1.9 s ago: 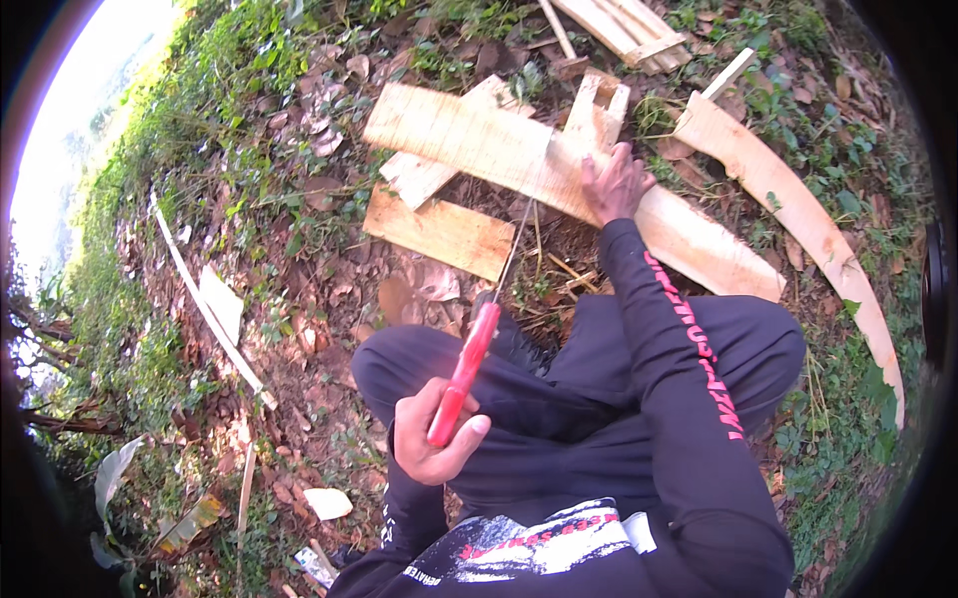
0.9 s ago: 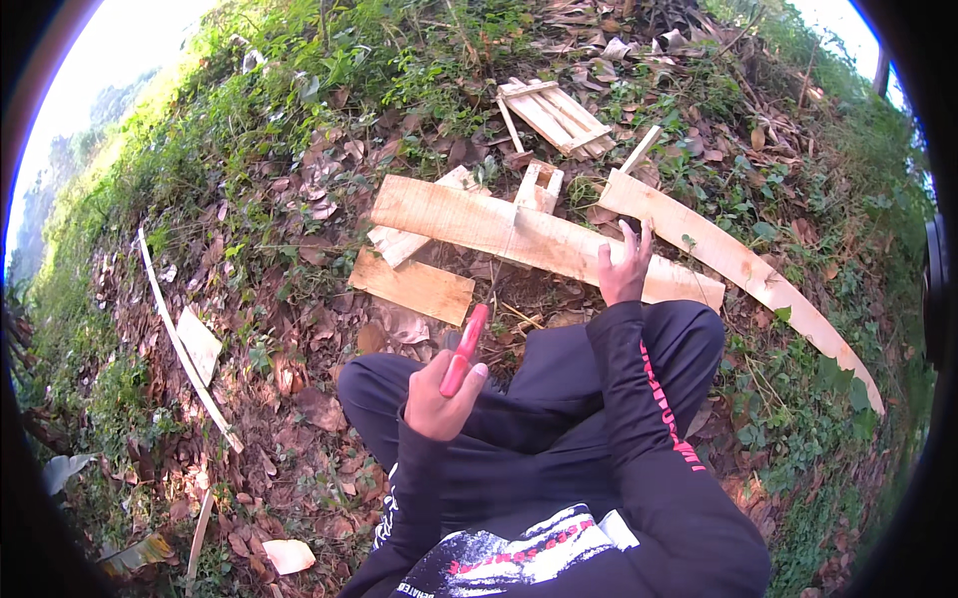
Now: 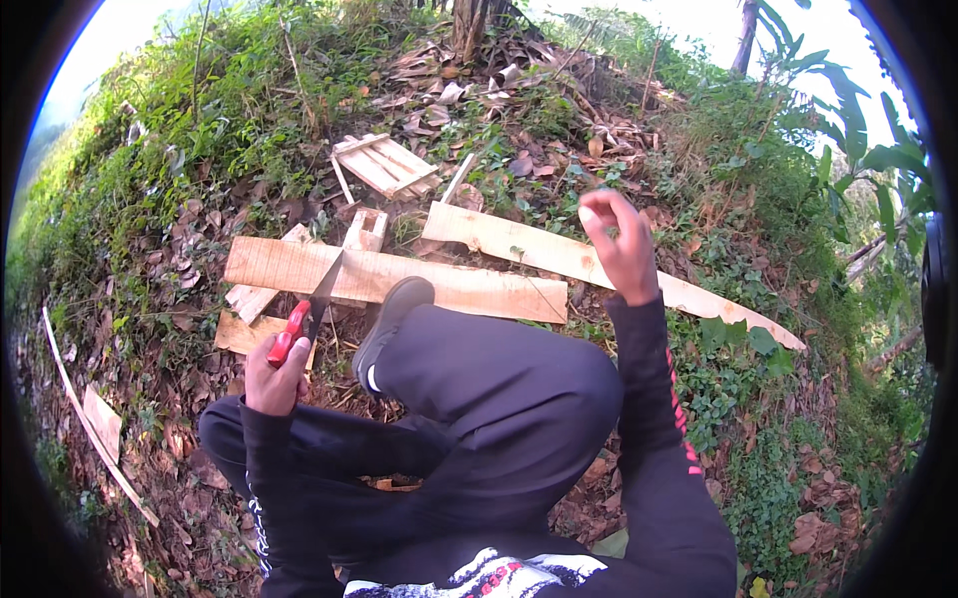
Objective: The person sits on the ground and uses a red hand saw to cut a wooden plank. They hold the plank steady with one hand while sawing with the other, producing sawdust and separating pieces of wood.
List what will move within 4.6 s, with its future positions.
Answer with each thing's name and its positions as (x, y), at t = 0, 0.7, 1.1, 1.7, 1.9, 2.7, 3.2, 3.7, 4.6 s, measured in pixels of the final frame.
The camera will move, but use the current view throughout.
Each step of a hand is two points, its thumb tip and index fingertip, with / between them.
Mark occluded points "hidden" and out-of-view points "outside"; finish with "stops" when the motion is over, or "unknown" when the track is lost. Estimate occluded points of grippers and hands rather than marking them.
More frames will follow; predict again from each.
red-handled hand saw: (310, 303) (332, 288) (322, 282) (301, 298) (307, 291) (301, 304) stops
long wide wooden plank: (392, 280) (389, 245) (388, 243) (369, 254) (371, 251) (361, 257) (361, 255) (365, 261) (366, 265)
left hand: (307, 339)/(303, 355) (324, 331)/(331, 348) (308, 331)/(316, 344) (292, 353)/(301, 365) (297, 335)/(305, 348) (295, 344)/(301, 357) (299, 349)/(304, 358) stops
right hand: (592, 214)/(592, 209) (370, 253)/(401, 235) (363, 249)/(394, 233) (340, 247)/(356, 231) (340, 242)/(354, 235) (336, 243)/(352, 239) (337, 243)/(353, 239) (335, 246)/(350, 238) (338, 253)/(353, 248)

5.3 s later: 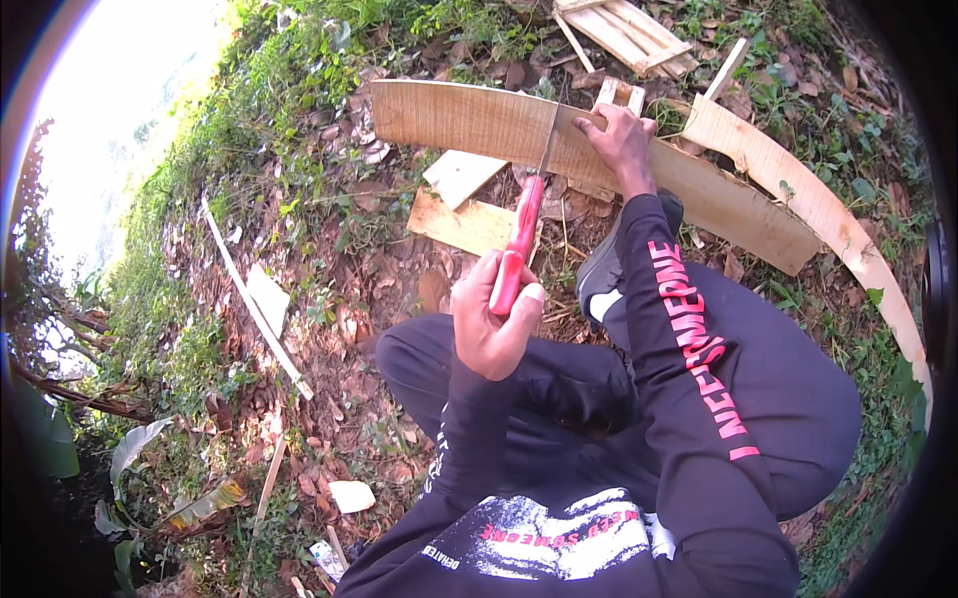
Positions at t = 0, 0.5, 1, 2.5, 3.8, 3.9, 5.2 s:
red-handled hand saw: (536, 182) (572, 172) (576, 227) (509, 184) (520, 205) (518, 206) (521, 189)
long wide wooden plank: (606, 152) (687, 197) (682, 301) (579, 155) (575, 155) (576, 155) (594, 159)
left hand: (531, 283)/(527, 279) (567, 200)/(560, 212) (589, 256)/(561, 248) (517, 247)/(505, 245) (516, 271)/(510, 273) (515, 271)/(508, 273) (514, 231)/(505, 258)
right hand: (573, 121)/(591, 114) (668, 155)/(676, 156) (622, 341)/(630, 321) (599, 161)/(618, 144) (596, 164)/(617, 149) (596, 165)/(618, 149) (604, 141)/(631, 150)

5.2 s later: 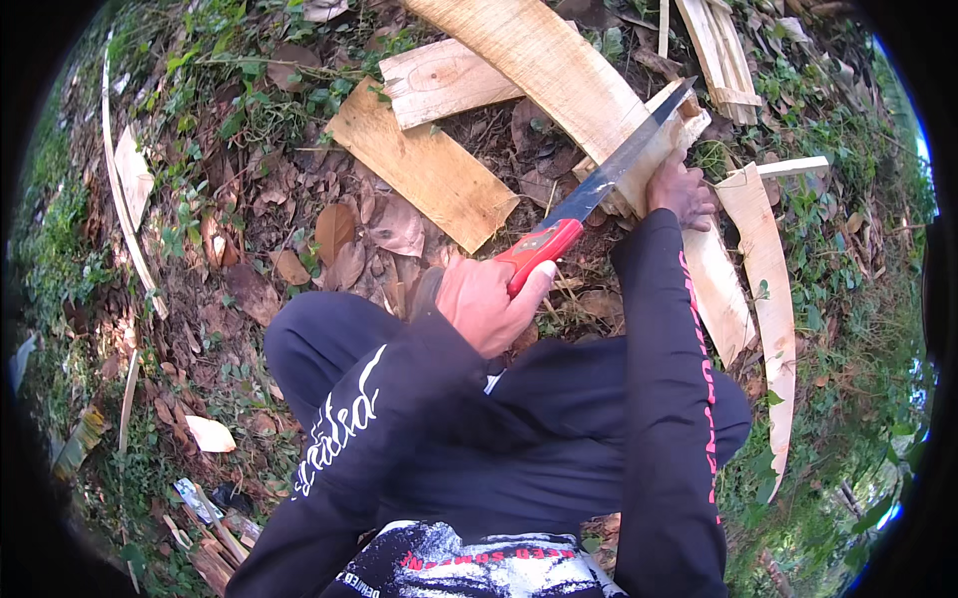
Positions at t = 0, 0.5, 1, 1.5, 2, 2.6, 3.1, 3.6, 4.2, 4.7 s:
red-handled hand saw: (584, 202) (604, 178) (609, 174) (603, 184) (604, 199) (647, 154) (632, 171) (645, 280) (619, 328) (641, 272)
long wide wooden plank: (636, 157) (649, 151) (651, 152) (650, 152) (643, 152) (657, 145) (669, 142) (660, 166) (646, 188) (650, 180)
left hand: (547, 273)/(507, 299) (589, 209)/(561, 268) (593, 205)/(567, 262) (586, 217)/(565, 271) (597, 229)/(562, 292) (625, 190)/(586, 253) (607, 209)/(567, 275) (602, 430)/(585, 404) (598, 452)/(566, 446) (608, 390)/(585, 394)
right hand: (676, 157)/(689, 180) (693, 141)/(696, 162) (695, 140)/(696, 162) (695, 140)/(697, 162) (691, 141)/(694, 164) (700, 139)/(705, 161) (707, 143)/(711, 166) (704, 161)/(703, 180) (668, 161)/(698, 170) (665, 153)/(699, 162)

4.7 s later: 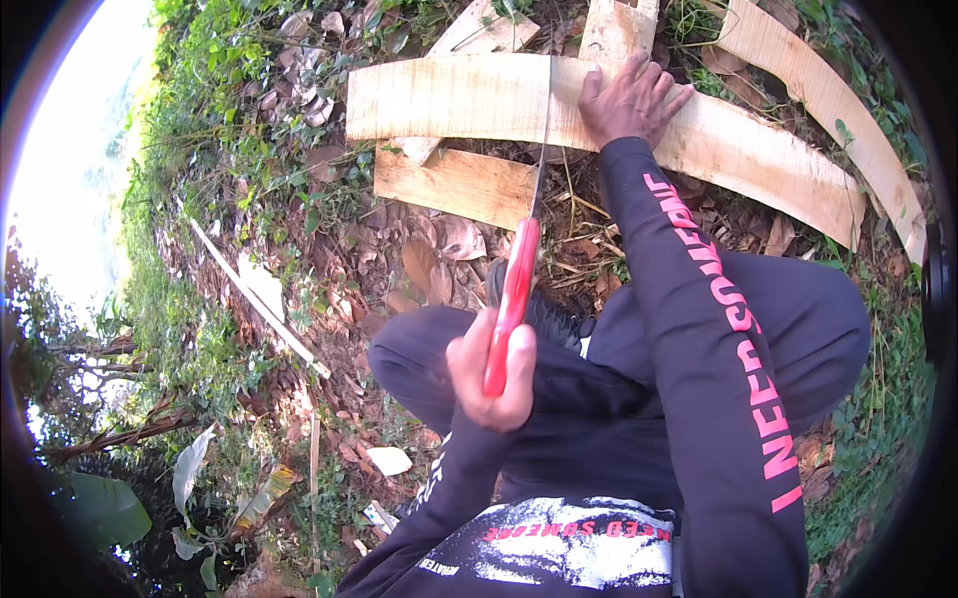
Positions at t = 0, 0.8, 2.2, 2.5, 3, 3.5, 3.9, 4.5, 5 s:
red-handled hand saw: (531, 218) (531, 243) (512, 257) (516, 174) (493, 192) (491, 256) (343, 439) (408, 280) (408, 284)
long wide wooden plank: (606, 108) (626, 106) (609, 97) (599, 109) (601, 95) (609, 121) (618, 131) (593, 153) (580, 148)
left hand: (523, 338)/(517, 346) (512, 349)/(514, 363) (511, 343)/(510, 344) (521, 263)/(516, 278) (509, 310)/(507, 327) (499, 362)/(498, 359) (333, 510)/(362, 486) (416, 334)/(438, 333) (424, 335)/(443, 333)
right hand: (598, 74)/(645, 56) (611, 62)/(664, 44) (604, 59)/(659, 38) (597, 59)/(652, 40) (598, 62)/(656, 43) (598, 77)/(658, 56) (624, 141)/(662, 95) (610, 241)/(653, 185) (612, 237)/(650, 185)

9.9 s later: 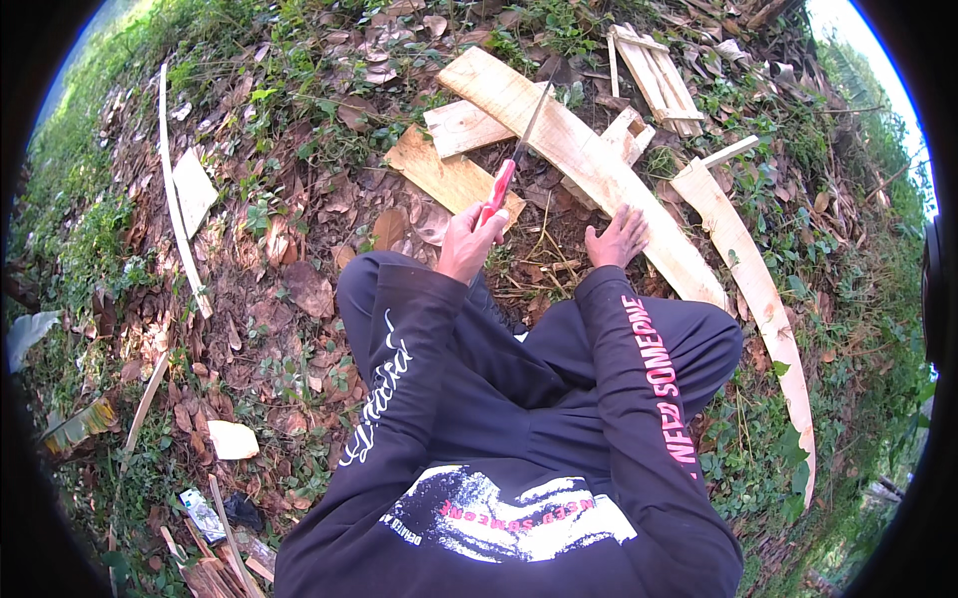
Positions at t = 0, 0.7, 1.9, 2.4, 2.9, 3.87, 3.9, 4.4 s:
red-handled hand saw: (515, 158) (513, 162) (501, 146) (484, 152) (534, 174) (533, 170) (533, 167) (554, 156)
long wide wooden plank: hidden hidden (599, 173) (618, 169) (625, 178) (596, 188) (596, 188) (592, 176)
left hand: (504, 214)/(503, 222) (500, 211)/(504, 218) (474, 212)/(482, 207) (439, 237)/(456, 225) (489, 247)/(496, 240) (494, 240)/(500, 231) (496, 239)/(500, 229) (518, 205)/(521, 218)

